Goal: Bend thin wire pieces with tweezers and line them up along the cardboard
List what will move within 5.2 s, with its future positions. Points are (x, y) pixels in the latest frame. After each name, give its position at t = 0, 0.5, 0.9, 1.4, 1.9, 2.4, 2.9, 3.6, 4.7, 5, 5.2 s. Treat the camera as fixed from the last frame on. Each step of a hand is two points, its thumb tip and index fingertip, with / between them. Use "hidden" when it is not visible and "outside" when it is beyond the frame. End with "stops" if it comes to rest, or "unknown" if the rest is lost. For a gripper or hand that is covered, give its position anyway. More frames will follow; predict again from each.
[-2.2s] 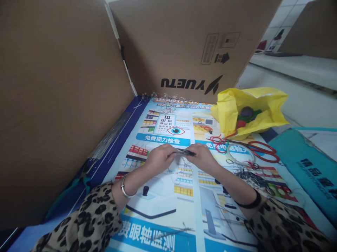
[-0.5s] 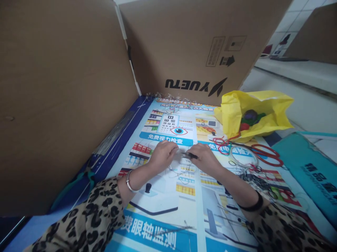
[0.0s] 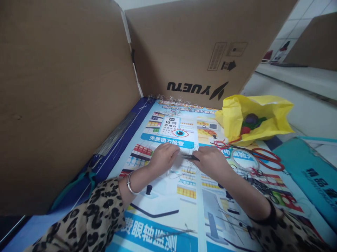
small dark pointed pliers: (191, 157) (191, 155) (190, 156) (190, 157) (190, 157) (191, 158) (192, 162) (191, 162) (191, 160) (196, 151) (200, 147)
looped thin wire shape: (177, 165) (177, 164) (177, 164) (177, 165) (176, 165) (176, 167) (177, 170) (175, 172) (176, 170) (176, 167) (176, 166)
right hand: (192, 159)/(196, 158) (195, 159)/(198, 157) (195, 160)/(198, 159) (196, 160)/(198, 160) (197, 160)/(198, 161) (198, 160)/(198, 161) (193, 165)/(198, 164) (194, 164)/(196, 165) (193, 162)/(199, 163) (193, 152)/(196, 153) (194, 149)/(195, 150)

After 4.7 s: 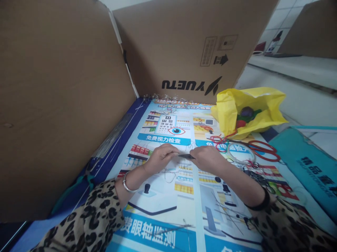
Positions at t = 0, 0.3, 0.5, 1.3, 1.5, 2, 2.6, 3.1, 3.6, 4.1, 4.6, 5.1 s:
small dark pointed pliers: (188, 156) (193, 147) (196, 143) (187, 154) (187, 155) (187, 155) (186, 156) (189, 152) (191, 151) (190, 150) (187, 151) (186, 151)
looped thin wire shape: (173, 167) (173, 164) (173, 164) (172, 167) (171, 167) (171, 167) (170, 168) (174, 160) (180, 161) (180, 161) (177, 159) (179, 161)
left hand: (177, 153)/(179, 155) (173, 148)/(175, 149) (173, 147)/(174, 149) (173, 148)/(175, 149) (173, 149)/(176, 149) (173, 148)/(176, 151) (175, 150)/(177, 153) (171, 143)/(175, 146) (174, 148)/(176, 148) (175, 150)/(173, 147) (173, 148)/(169, 145) (175, 151)/(173, 148)
right hand: (190, 159)/(195, 159) (189, 149)/(192, 150) (190, 146)/(191, 146) (185, 158)/(194, 156) (185, 159)/(193, 157) (185, 159)/(192, 158) (184, 161)/(192, 159) (187, 156)/(195, 156) (189, 155)/(197, 154) (188, 154)/(197, 153) (185, 155)/(194, 153) (184, 155)/(193, 153)

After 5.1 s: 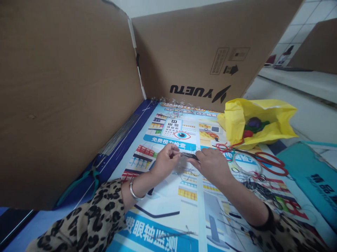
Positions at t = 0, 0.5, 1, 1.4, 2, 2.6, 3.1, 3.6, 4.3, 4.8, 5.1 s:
small dark pointed pliers: (191, 156) (190, 156) (190, 157) (190, 157) (197, 153) (197, 154) (198, 155) (196, 156) (192, 159) (194, 158) (194, 157)
looped thin wire shape: (184, 166) (185, 167) (185, 167) (185, 167) (183, 162) (184, 165) (184, 165) (183, 167) (180, 175) (179, 172) (179, 172)
left hand: (182, 155)/(179, 152) (181, 156)/(179, 154) (180, 157)/(179, 154) (181, 156)/(179, 155) (178, 150)/(176, 152) (183, 153)/(181, 157) (184, 153)/(182, 157) (182, 153)/(181, 155) (178, 159)/(181, 160) (172, 154)/(175, 154) (171, 153)/(173, 155)
right hand: (190, 160)/(199, 159) (189, 160)/(198, 160) (188, 160)/(197, 160) (189, 160)/(197, 161) (194, 154)/(199, 159) (191, 158)/(197, 163) (192, 158)/(199, 164) (191, 158)/(199, 165) (191, 163)/(196, 167) (193, 162)/(199, 166) (190, 160)/(199, 166)

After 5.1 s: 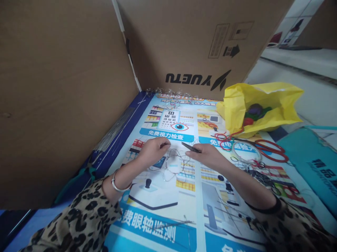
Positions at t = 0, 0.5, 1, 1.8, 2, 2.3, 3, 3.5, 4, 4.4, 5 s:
small dark pointed pliers: (192, 148) (189, 151) (188, 151) (196, 142) (199, 138) (211, 131) (201, 144) (197, 148) (198, 147) (199, 146) (202, 140)
looped thin wire shape: (176, 164) (177, 168) (176, 168) (180, 166) stops
thin silver wire piece: hidden hidden hidden hidden hidden hidden hidden hidden (153, 166) (151, 166) (153, 149)
left hand: (167, 146)/(170, 148) (169, 149)/(170, 152) (166, 151)/(168, 153) (165, 156)/(163, 154) (170, 155)/(172, 153) (172, 157)/(180, 156) (167, 149)/(167, 153) (146, 142)/(148, 145) (151, 168)/(150, 170) (148, 169)/(147, 171) (146, 154)/(147, 157)
right hand: (187, 152)/(196, 158) (186, 154)/(193, 159) (187, 155)/(193, 159) (190, 146)/(195, 152) (193, 143)/(194, 147) (204, 135)/(205, 139) (203, 146)/(204, 147) (197, 149)/(195, 149) (196, 149)/(196, 149) (197, 149)/(197, 149) (196, 144)/(197, 148)

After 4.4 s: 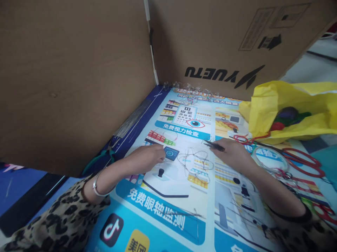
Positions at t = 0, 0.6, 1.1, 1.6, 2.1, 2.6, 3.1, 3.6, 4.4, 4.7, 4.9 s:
small dark pointed pliers: (215, 146) (222, 139) (227, 137) (223, 140) (215, 146) (214, 147) (213, 147) (210, 149) (208, 150) (207, 152) (207, 152)
thin silver wire piece: (165, 157) (170, 141) (211, 140) (205, 137) (201, 144) (201, 146) (201, 146) (199, 148) (194, 150) stops
left hand: (163, 159)/(161, 162) (164, 145)/(164, 148) (211, 137)/(212, 139) (205, 125)/(202, 131) (206, 133)/(202, 137) (207, 135)/(201, 139) (206, 135)/(202, 139) (205, 139)/(203, 145) (204, 137)/(199, 143) (205, 139)/(200, 145) (204, 139)/(200, 145)
right hand: (213, 148)/(213, 149) (215, 142)/(215, 146) (215, 144)/(213, 146) (216, 140)/(216, 143) (221, 144)/(219, 142) (220, 143)/(219, 142) (219, 144)/(219, 144) (216, 152)/(217, 154) (216, 147)/(214, 146) stops

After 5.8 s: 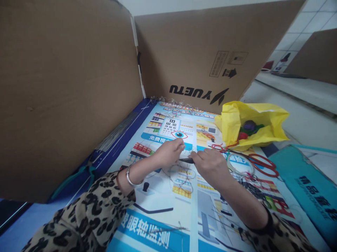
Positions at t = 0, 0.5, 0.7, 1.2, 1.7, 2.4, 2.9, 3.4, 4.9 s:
small dark pointed pliers: (187, 160) (191, 166) (190, 166) (193, 153) (191, 159) (189, 164) stops
thin silver wire piece: (176, 160) (182, 165) (181, 165) (159, 169) stops
left hand: (185, 147)/(183, 152) (182, 161)/(185, 161) (182, 161)/(184, 159) (184, 153)/(183, 155) (177, 156)/(174, 156) (174, 157)/(169, 161) (175, 159)/(169, 162) (175, 158)/(168, 162) (179, 162)/(181, 165)
right hand: (197, 158)/(193, 157) (188, 169)/(192, 171) (187, 170)/(190, 170) (187, 158)/(186, 159) (187, 159)/(187, 160) (188, 164)/(183, 164) (190, 165)/(183, 164) stops

